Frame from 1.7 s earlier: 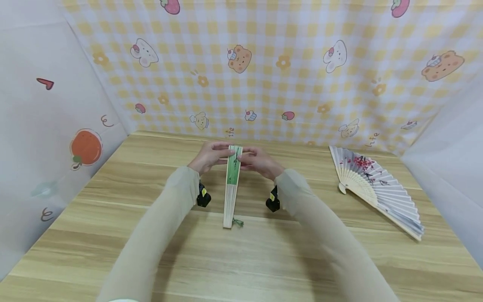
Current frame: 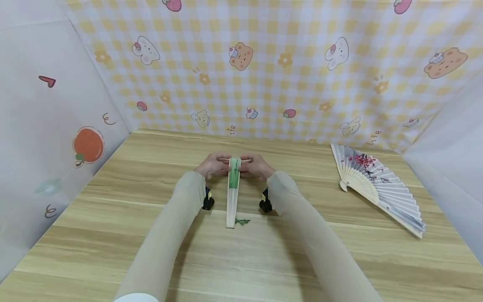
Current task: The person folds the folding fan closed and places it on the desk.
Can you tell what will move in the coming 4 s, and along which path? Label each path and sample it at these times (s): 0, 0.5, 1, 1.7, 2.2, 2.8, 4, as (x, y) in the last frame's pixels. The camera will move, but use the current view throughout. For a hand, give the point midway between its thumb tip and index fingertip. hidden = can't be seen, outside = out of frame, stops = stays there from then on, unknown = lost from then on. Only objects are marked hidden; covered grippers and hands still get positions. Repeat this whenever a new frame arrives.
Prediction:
left hand: (228, 163) (228, 165) (225, 164) (231, 163) (253, 169) (285, 181) (340, 192)
right hand: (236, 163) (236, 165) (238, 164) (248, 171) (274, 183) (313, 193) (395, 198)

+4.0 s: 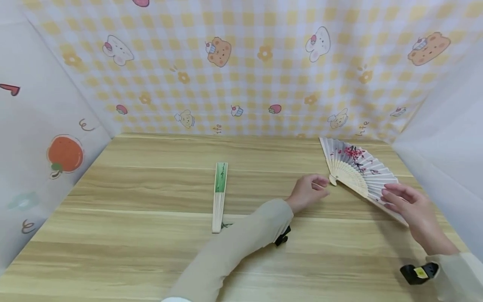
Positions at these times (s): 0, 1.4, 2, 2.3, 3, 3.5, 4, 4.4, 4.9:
white folding fan with red blossoms: (361, 173) (365, 174) (365, 175) (365, 176) (363, 177) (362, 179) (360, 181) (358, 182) (351, 183)
left hand: (328, 188) (336, 175) (337, 178) (335, 181) (332, 185) (330, 188) (327, 191) (325, 193) (319, 196)
right hand: (384, 191) (408, 216) (416, 221) (413, 223) (414, 224) (413, 225) (412, 226) (410, 228) (405, 228)

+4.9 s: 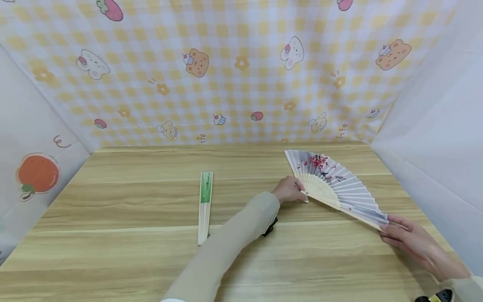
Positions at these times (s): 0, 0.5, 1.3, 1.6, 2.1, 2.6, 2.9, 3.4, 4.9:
white folding fan with red blossoms: (333, 184) (326, 184) (311, 184) (304, 183) (293, 183) (282, 182) stops
left hand: (303, 199) (297, 202) (285, 205) (279, 205) (271, 207) (262, 208) (258, 210) (256, 214) (233, 168)
right hand: (387, 225) (380, 223) (365, 219) (358, 217) (347, 213) (336, 210) (332, 209) (328, 207) (330, 206)

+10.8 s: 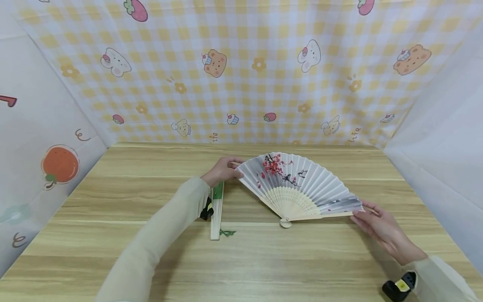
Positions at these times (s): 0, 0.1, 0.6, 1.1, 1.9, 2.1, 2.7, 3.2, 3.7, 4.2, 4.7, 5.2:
white folding fan with red blossoms: (294, 185) (295, 184) (294, 181) (289, 179) (277, 169) (272, 167) (256, 163) (252, 164) (253, 165) (253, 168) (253, 174) (255, 181)
left hand: (241, 171) (241, 171) (236, 173) (229, 175) (212, 172) (206, 171) (189, 170) (185, 170) (186, 171) (188, 171) (191, 171) (196, 170)
right hand: (355, 208) (356, 208) (359, 204) (355, 194) (344, 182) (338, 180) (321, 176) (317, 175) (317, 171) (315, 169) (312, 169) (308, 169)

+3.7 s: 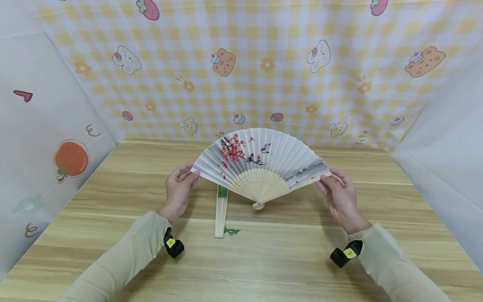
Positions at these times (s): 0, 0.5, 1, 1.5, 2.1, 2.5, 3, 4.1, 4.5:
white folding fan with red blossoms: (259, 164) (259, 168) (260, 174) (261, 180) (262, 188) (263, 194) (262, 198) (265, 210) (265, 212)
left hand: (193, 168) (194, 169) (198, 169) (203, 168) (210, 169) (215, 172) (217, 172) (229, 175) (232, 175)
right hand: (323, 173) (322, 171) (319, 170) (315, 170) (311, 171) (307, 171) (304, 172) (297, 176) (294, 177)

